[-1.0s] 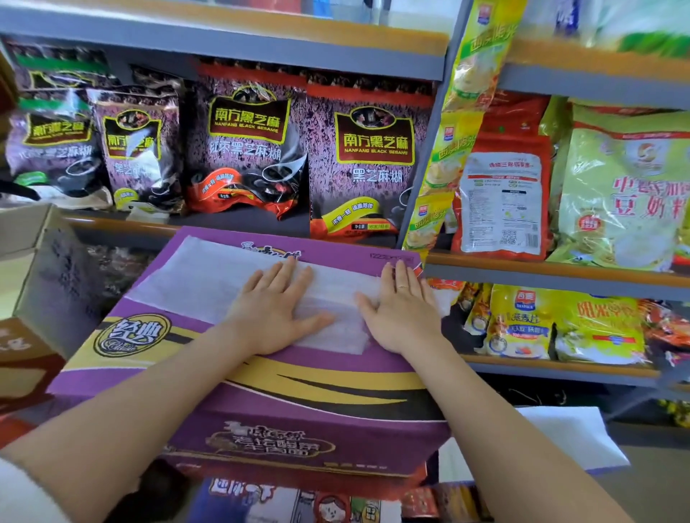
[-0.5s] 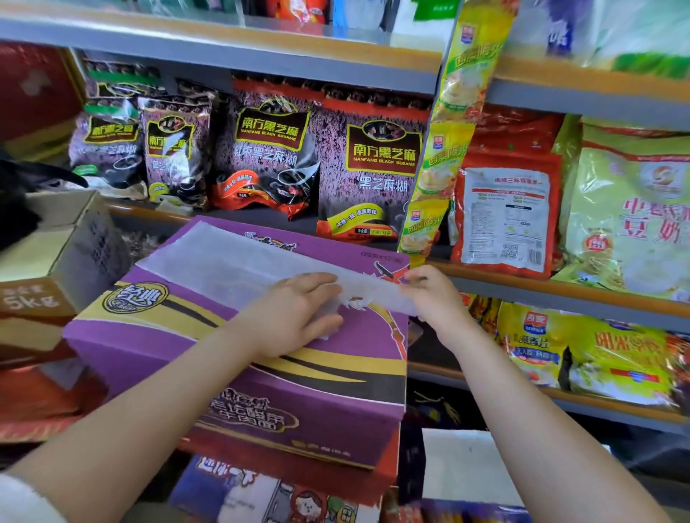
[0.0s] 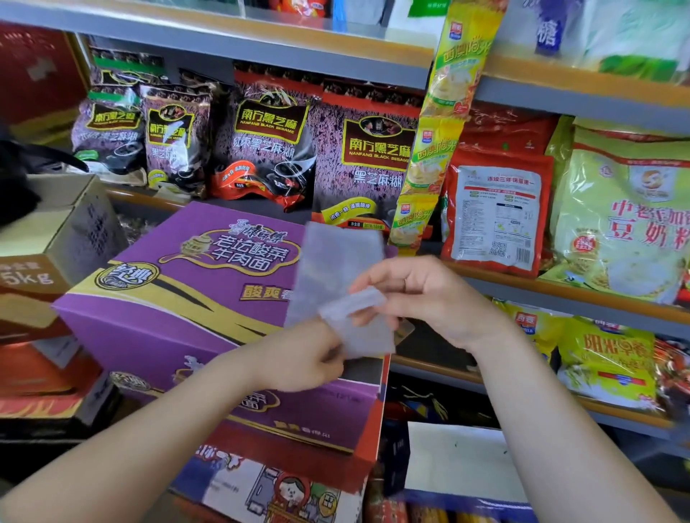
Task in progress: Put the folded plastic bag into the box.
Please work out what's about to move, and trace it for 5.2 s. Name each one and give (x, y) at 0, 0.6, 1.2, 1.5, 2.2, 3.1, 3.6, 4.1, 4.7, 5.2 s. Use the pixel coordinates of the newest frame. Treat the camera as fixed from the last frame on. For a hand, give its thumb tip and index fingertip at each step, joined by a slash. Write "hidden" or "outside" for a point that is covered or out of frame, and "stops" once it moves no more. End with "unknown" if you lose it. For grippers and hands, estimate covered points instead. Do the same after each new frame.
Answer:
thin white plastic bag: (341, 293) (337, 313) (337, 311) (334, 310) (329, 311) (328, 319) (324, 315) (331, 311) (328, 303) (328, 304)
left hand: (339, 356)/(337, 360) (302, 312)/(286, 328) (345, 317)/(356, 298) (355, 335)/(346, 285) (338, 350)/(359, 287) (345, 288)/(338, 254) (330, 328)/(314, 255) (333, 308)/(323, 296) (281, 349)/(298, 314) (276, 302)/(291, 308)
right hand: (367, 300)/(350, 297) (366, 264)/(369, 285) (370, 266)/(377, 277) (352, 288)/(374, 311) (362, 292)/(368, 284) (349, 274)/(363, 249) (329, 280)/(343, 242) (336, 325)/(340, 306) (367, 353)/(342, 305) (352, 331)/(346, 315)

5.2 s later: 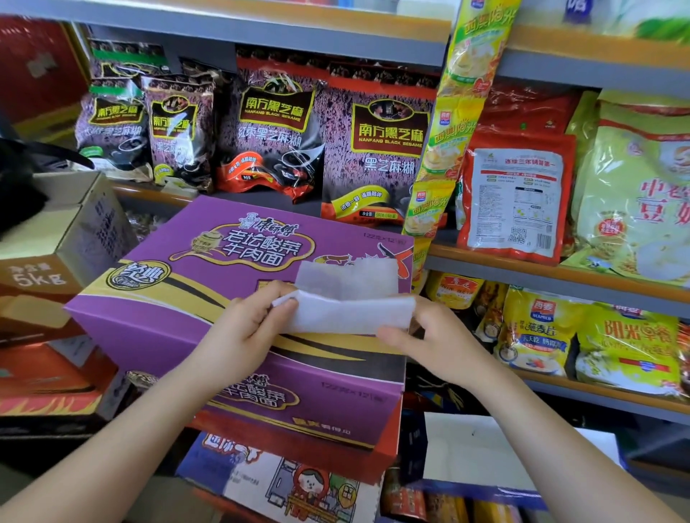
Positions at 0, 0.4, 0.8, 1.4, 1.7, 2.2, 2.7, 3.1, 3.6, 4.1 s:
thin white plastic bag: (347, 300) (346, 292) (344, 290) (353, 293) (333, 293) (353, 296) (337, 303) (361, 383) (538, 471) (557, 443)
left hand: (294, 300)/(309, 306) (304, 285)/(295, 290) (310, 278)/(297, 280) (331, 298)/(325, 258) (343, 311)/(329, 254) (352, 282)/(359, 247) (327, 304)/(334, 269) (310, 399)/(325, 360) outside (479, 427)/(470, 422)
right hand: (373, 327)/(365, 311) (384, 285)/(388, 303) (375, 265)/(394, 285) (381, 261)/(385, 277) (335, 274)/(342, 241) (355, 287)/(361, 255) (352, 298)/(328, 265) (391, 412)/(360, 351) (568, 456)/(572, 451) (572, 429)/(576, 438)

